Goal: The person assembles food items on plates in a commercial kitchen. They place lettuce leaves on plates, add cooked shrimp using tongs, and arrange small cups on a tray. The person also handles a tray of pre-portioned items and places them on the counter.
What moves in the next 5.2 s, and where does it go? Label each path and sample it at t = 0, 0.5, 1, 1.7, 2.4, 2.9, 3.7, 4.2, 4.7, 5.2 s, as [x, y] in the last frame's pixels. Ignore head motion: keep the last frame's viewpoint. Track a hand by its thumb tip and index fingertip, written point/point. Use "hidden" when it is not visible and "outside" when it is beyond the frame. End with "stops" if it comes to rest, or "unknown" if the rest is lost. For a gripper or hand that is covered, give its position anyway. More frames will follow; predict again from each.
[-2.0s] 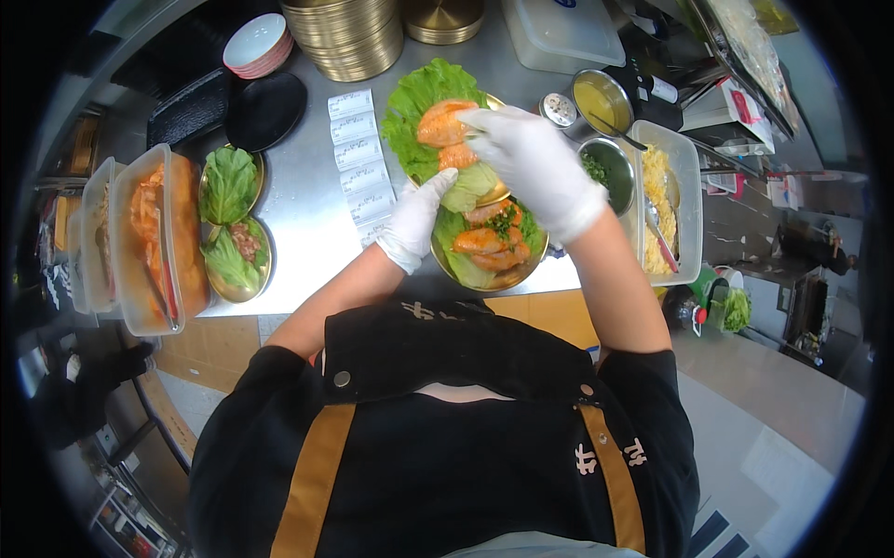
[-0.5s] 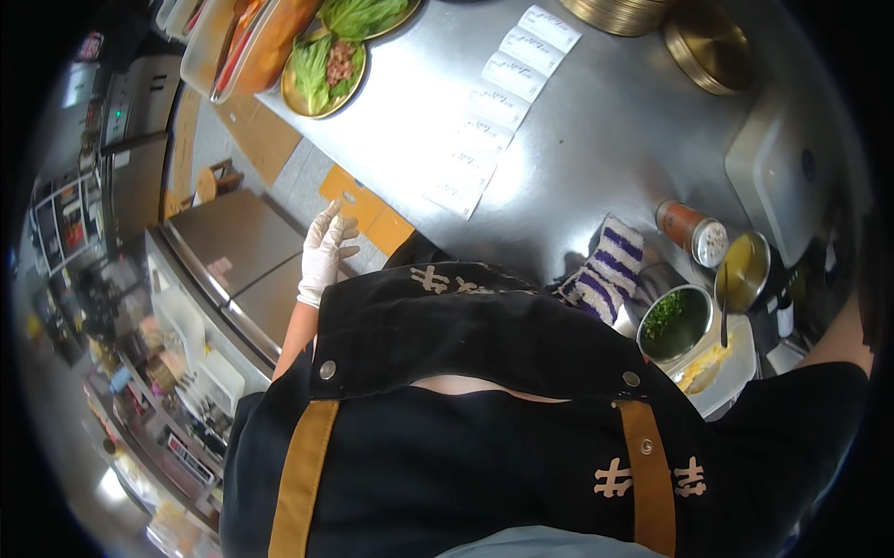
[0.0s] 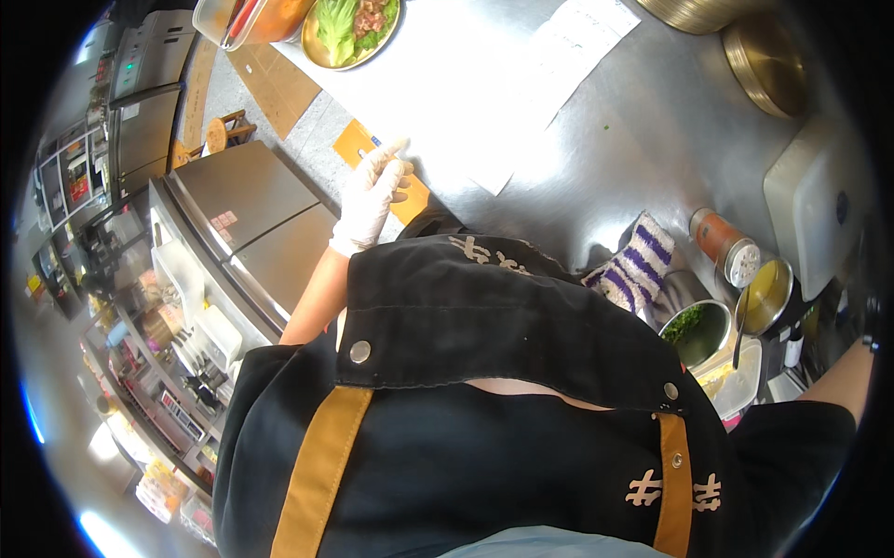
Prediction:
purple and white striped cloth: [633, 269] [633, 269] [629, 265] [638, 256] [622, 213] [620, 215] [624, 212] [625, 214] [628, 223] [625, 261]
left hand: [401, 162]/[403, 143] [451, 150]/[449, 161] [482, 163]/[472, 171] [469, 136]/[461, 145] [447, 126]/[439, 134] [441, 125]/[433, 137] [446, 127]/[441, 134] [449, 128]/[447, 133] [449, 127]/[446, 133] [441, 98]/[444, 104]

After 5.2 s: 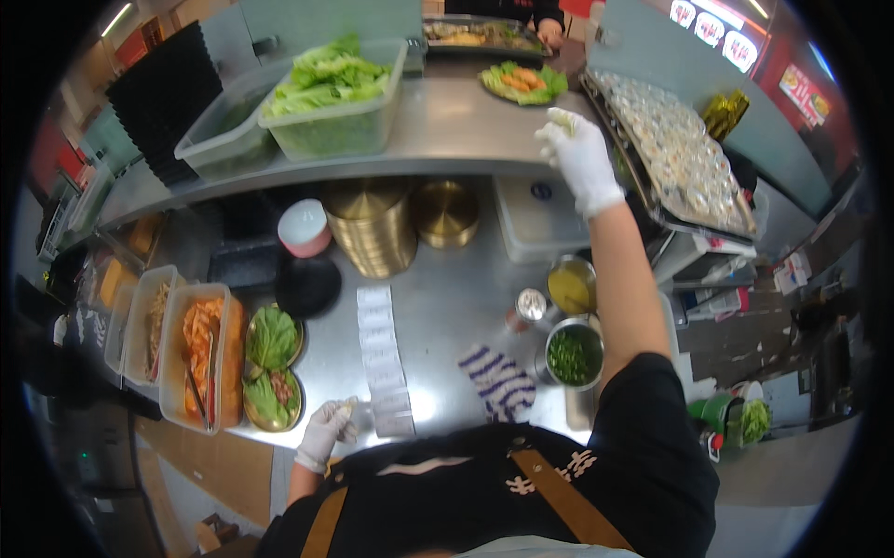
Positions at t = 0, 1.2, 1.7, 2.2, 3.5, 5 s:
gold plate with large lettuce leaf and chicken wings: [522, 84] [465, 257] [441, 352] [445, 361] [308, 437] [311, 432]
metal tongs with red handles: [200, 391] [200, 391] [200, 391] [200, 391] [200, 391] [235, 380]
marinated chicken wing: hidden hidden [432, 337] [441, 349] [295, 436] [311, 419]
left hand: [347, 408]/[352, 412] [367, 281]/[418, 275] [379, 343]/[407, 329] [404, 369]/[417, 349] [285, 464]/[286, 446] [292, 438]/[298, 423]
right hand: [545, 139]/[542, 122] [521, 267]/[513, 264] [517, 380]/[516, 356] [515, 357]/[510, 345] [548, 105]/[545, 102] [207, 382]/[206, 358]

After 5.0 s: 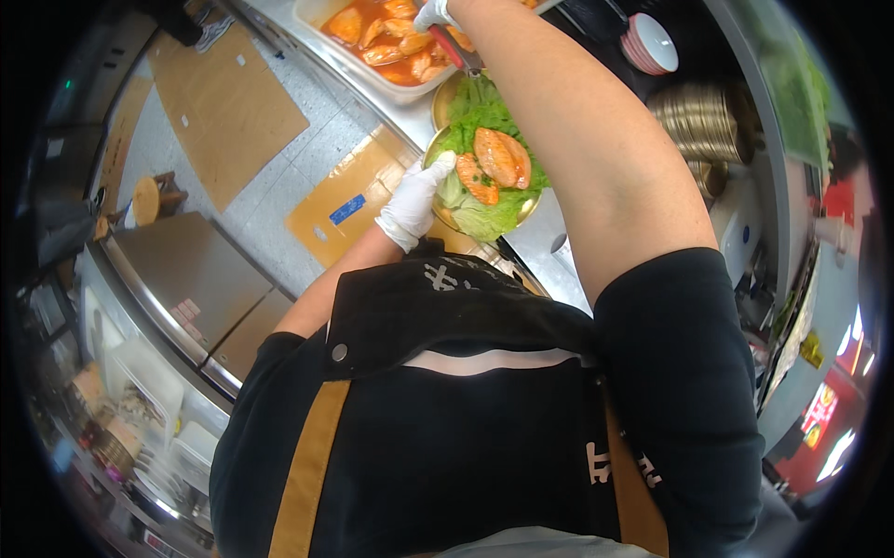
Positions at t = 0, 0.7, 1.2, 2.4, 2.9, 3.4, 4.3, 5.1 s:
gold plate with large lettuce leaf and chicken wings: [485, 170] [490, 159] [498, 169] [498, 162] [495, 168] [483, 162] [455, 146] [478, 108]
metal tongs with red handles: [450, 42] [579, 194] [574, 252] [601, 329] [643, 311] [671, 268] outside outside
marinated chicken wing: [493, 158] [496, 143] [514, 158] [577, 292] [625, 256] [625, 235] hidden [588, 233]
left hand: [452, 155]/[460, 144] [455, 144]/[469, 128] [461, 147]/[476, 137] [464, 148]/[468, 128] [459, 151]/[464, 136] [438, 148]/[447, 133] [410, 133]/[422, 124] [444, 109]/[446, 100]
right hand: [403, 11]/outside [606, 243]/[611, 180] [594, 312]/[602, 242] [627, 373]/[627, 328] [650, 366]/[658, 315] [687, 309]/[684, 262] [402, 8]/outside [614, 263]/[617, 258]

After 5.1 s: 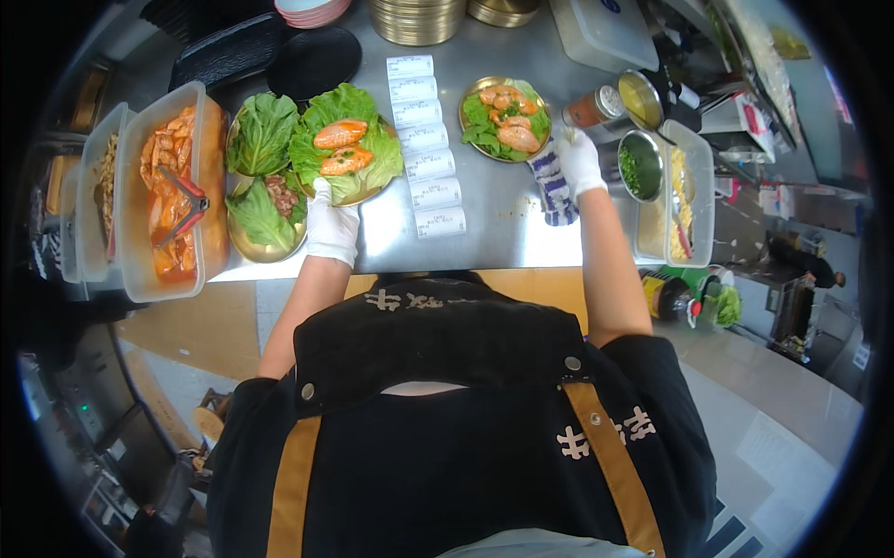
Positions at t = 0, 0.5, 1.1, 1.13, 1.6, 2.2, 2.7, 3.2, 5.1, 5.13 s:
gold plate with lettuce, wings and scallions: [504, 119] [507, 120] outside outside outside hidden hidden outside hidden hidden
purple and white striped cloth: [553, 186] [553, 186] [553, 186] [553, 186] [553, 186] [553, 186] [545, 213] [591, 203] [568, 197] [568, 197]
marinated chicken wing: [518, 138] [504, 144] [639, 11] outside hidden hidden hidden hidden hidden hidden
left hand: [322, 176]/[319, 165] [316, 191]/[306, 185] [427, 219]/[420, 192] [427, 217]/[420, 191] [411, 230]/[400, 214] [431, 208]/[419, 187] [444, 231]/[426, 194] [438, 201]/[415, 170] [395, 214]/[392, 195] [395, 215]/[391, 196]
right hand: [560, 140]/[559, 133] [532, 125]/[526, 121] [663, 18]/[659, 18] [669, 5]/[665, 6] outside [563, 88]/[545, 53] [519, 231]/[501, 214] [574, 227]/[548, 205] outside outside

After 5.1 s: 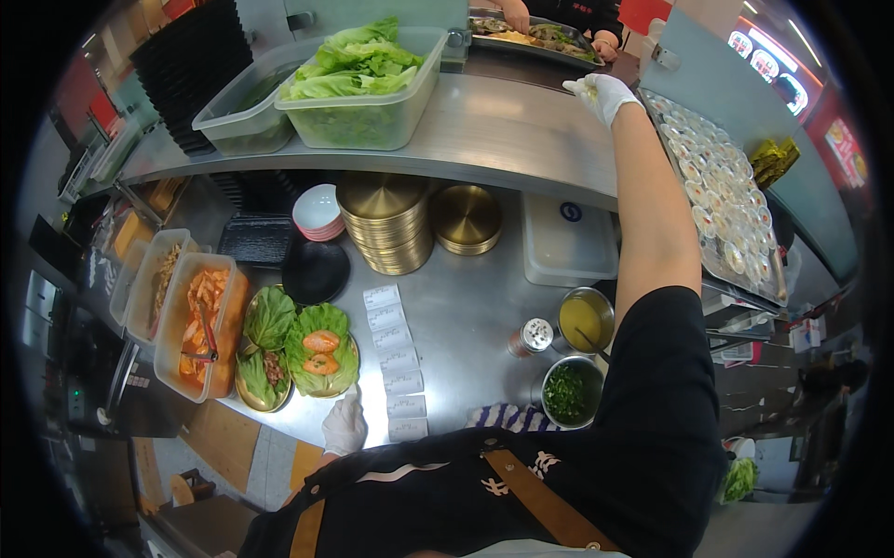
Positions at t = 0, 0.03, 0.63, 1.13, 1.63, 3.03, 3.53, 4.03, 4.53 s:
gold plate with raw shrimp on lettuce: hidden hidden hidden hidden hidden [554, 126] [461, 285] [467, 296] [468, 295]
right hand: [584, 76]/[574, 77] [582, 76]/[572, 77] [575, 67]/[566, 68] [584, 67]/[576, 68] [579, 50]/[573, 52] [574, 141]/[569, 139] [493, 308]/[488, 295] [486, 317]/[488, 303] [479, 329]/[498, 312]

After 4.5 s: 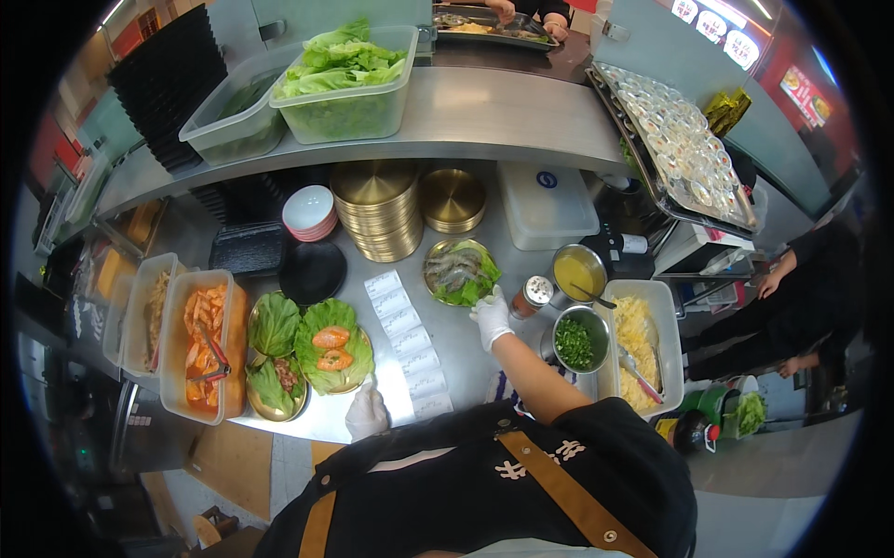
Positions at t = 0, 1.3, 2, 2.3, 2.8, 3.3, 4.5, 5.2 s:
purple and white striped cloth: [506, 391] [503, 359] [478, 332] [480, 332] [500, 354] [490, 364] stops
left hand: [376, 396]/[371, 382] [388, 401]/[385, 385] [405, 380]/[400, 373] [402, 374]/[403, 383] [408, 375]/[407, 386] [392, 378]/[394, 381] [377, 396]/[382, 389] [380, 394]/[386, 388]
right hand: [477, 303]/[491, 285] [502, 356]/[502, 342] [448, 323]/[451, 312] [451, 335]/[454, 310] [471, 359]/[471, 334] [489, 359]/[486, 333] [469, 273]/[450, 258] [479, 253]/[470, 241]

